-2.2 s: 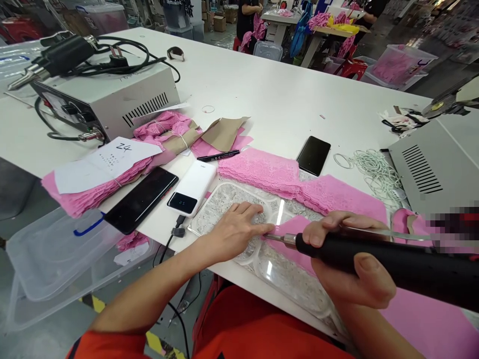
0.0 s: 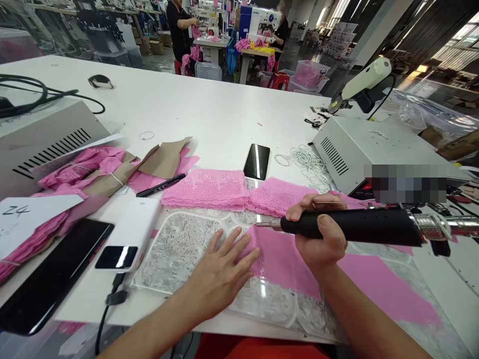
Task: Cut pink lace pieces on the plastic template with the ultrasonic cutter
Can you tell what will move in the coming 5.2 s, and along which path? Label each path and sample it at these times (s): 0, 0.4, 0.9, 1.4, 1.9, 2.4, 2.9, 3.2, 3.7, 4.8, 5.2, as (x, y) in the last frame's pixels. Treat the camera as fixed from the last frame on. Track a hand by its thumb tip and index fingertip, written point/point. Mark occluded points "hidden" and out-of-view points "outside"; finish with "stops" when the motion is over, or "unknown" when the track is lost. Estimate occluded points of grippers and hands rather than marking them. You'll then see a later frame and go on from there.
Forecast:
black-handled ultrasonic cutter: (361, 226) (357, 225) (354, 224) (355, 229) (344, 229) (334, 238) (327, 242) (310, 247) (309, 247) (393, 232) (384, 231)
left hand: (251, 267)/(260, 251) (253, 269)/(260, 251) (253, 269)/(259, 252) (230, 285)/(240, 268) (222, 289)/(235, 273) (219, 292)/(233, 276) (219, 294)/(232, 276) (220, 295)/(231, 277) (217, 292)/(231, 276) (226, 273)/(244, 256) (226, 273)/(244, 256)
right hand: (319, 216)/(318, 204) (316, 215)/(315, 204) (310, 214)/(312, 209) (314, 219)/(313, 209) (303, 221)/(304, 215) (294, 229)/(293, 220) (289, 234)/(287, 223) (274, 239)/(272, 229) (272, 241)/(272, 232) (345, 220)/(347, 212) (347, 218)/(346, 213)

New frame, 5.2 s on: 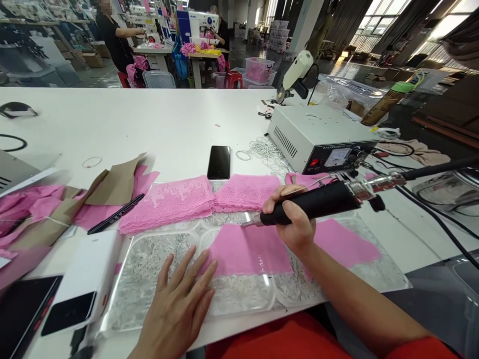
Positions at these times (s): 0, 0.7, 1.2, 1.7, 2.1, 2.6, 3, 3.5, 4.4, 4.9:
black-handled ultrasonic cutter: (314, 204) (339, 202) (381, 201) (374, 201) (375, 201) (390, 213) (390, 214) (407, 228) (445, 223) (410, 204)
left hand: (204, 285)/(219, 262) (208, 284)/(220, 262) (211, 284)/(221, 263) (211, 283)/(223, 263) (215, 284)/(222, 262) (211, 284)/(221, 262) (212, 283)/(222, 262) (208, 284)/(221, 262) (235, 288)/(254, 268) (319, 276)/(316, 252)
right hand: (287, 201)/(288, 196) (304, 201)/(305, 196) (343, 198)/(341, 192) (340, 199)/(338, 192) (337, 198)/(336, 194) (356, 211)/(351, 205) (352, 214)/(348, 209) (375, 226)/(363, 218) (401, 218)/(392, 210) (373, 202)/(369, 195)

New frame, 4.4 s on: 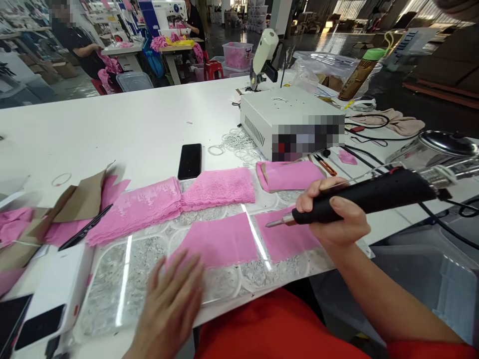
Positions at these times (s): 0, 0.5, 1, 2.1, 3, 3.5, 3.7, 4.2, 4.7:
black-handled ultrasonic cutter: (361, 199) (341, 184) (335, 184) (348, 192) (342, 195) (347, 202) (348, 200) (364, 187) (360, 186)
left hand: (196, 285)/(209, 264) (280, 262)/(278, 239) (277, 262)/(277, 239) (277, 284)/(278, 260) (278, 288)/(281, 263) (277, 289)/(281, 265) (277, 285)/(281, 263) (265, 251)/(270, 234) (264, 251)/(270, 235)
right hand: (328, 200)/(323, 193) (311, 186)/(308, 179) (307, 186)/(305, 179) (322, 196)/(314, 190) (319, 200)/(312, 194) (322, 213)/(313, 205) (327, 206)/(318, 199) (329, 188)/(327, 182) (323, 188)/(323, 183)

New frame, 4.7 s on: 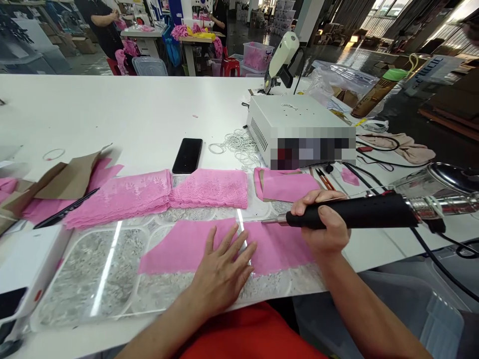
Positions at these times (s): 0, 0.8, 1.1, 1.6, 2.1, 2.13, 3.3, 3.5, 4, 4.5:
black-handled ultrasonic cutter: (358, 212) (380, 217) (384, 214) (414, 219) (411, 218) (411, 217) (463, 244) (468, 251) (458, 248) outside
right hand: (318, 208)/(318, 202) (348, 209)/(347, 203) (355, 205)/(355, 201) (382, 207)/(380, 203) (375, 204)/(375, 202) (375, 204)/(375, 202) (420, 224)/(417, 220) (428, 233)/(424, 226) (420, 227)/(418, 225) (465, 250)/(465, 244)

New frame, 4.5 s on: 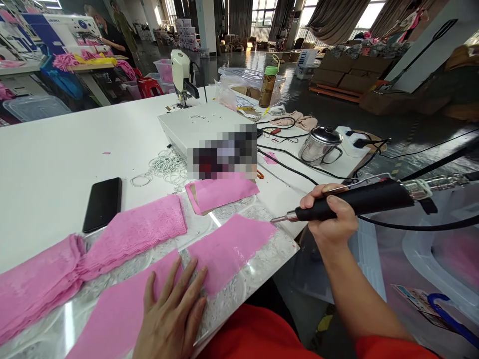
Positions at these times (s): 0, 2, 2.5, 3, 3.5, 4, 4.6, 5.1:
black-handled ultrasonic cutter: (358, 201) (309, 235) stops
pink lace piece with lining: (228, 249) (191, 275) (129, 329) (134, 329) (134, 332) outside hidden hidden
sheer pink lace piece: hidden hidden hidden hidden hidden hidden (112, 254) (127, 247)
left hand: (196, 297)/(206, 267) (160, 258)/(167, 259) outside outside outside outside (82, 273)/(88, 268) (108, 250)/(107, 239)

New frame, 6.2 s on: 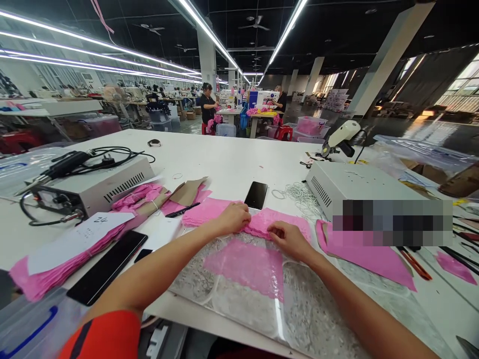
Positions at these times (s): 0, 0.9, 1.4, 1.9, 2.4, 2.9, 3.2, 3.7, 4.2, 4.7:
sheer pink lace piece: (274, 224) (269, 223) (283, 222) (350, 239) (357, 300) (362, 306) stops
plain pink lining piece: hidden hidden hidden (353, 238) (353, 238) (355, 241) (355, 243) (355, 243) (353, 242) (356, 257)
left hand: (253, 222)/(253, 217) (262, 221)/(260, 217) (269, 218)/(266, 212) (305, 239)/(307, 240) (321, 306)/(332, 313) (341, 245)/(337, 236) (338, 246)/(336, 237) (340, 245)/(338, 236) (345, 243)/(341, 234) (332, 257)/(326, 260)
right hand: (270, 231)/(267, 232) (269, 214)/(261, 211) (295, 207)/(289, 207) (402, 254)/(394, 258) (438, 340)/(419, 322) (394, 261)/(384, 254) (383, 260)/(374, 256) (384, 262)/(375, 258) (366, 261)/(365, 254) (397, 286)/(386, 283)

